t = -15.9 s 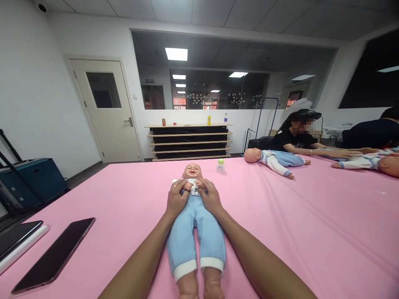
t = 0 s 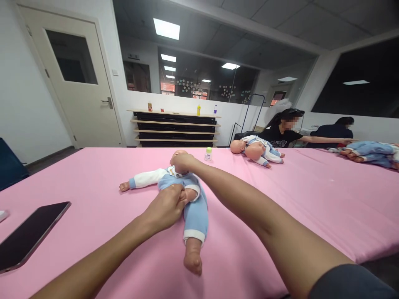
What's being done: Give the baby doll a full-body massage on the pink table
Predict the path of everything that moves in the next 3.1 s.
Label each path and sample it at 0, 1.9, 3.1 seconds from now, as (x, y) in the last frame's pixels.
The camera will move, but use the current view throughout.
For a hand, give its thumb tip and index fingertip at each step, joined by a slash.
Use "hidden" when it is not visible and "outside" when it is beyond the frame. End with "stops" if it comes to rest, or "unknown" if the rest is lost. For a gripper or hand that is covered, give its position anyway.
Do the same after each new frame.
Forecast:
baby doll in blue and white outfit: (185, 186) (179, 192) (183, 188)
left hand: (186, 196)/(183, 201) (133, 255)/(128, 252) (187, 195)/(189, 196)
right hand: (177, 167)/(173, 164) (215, 161)/(217, 163) (172, 177)/(174, 173)

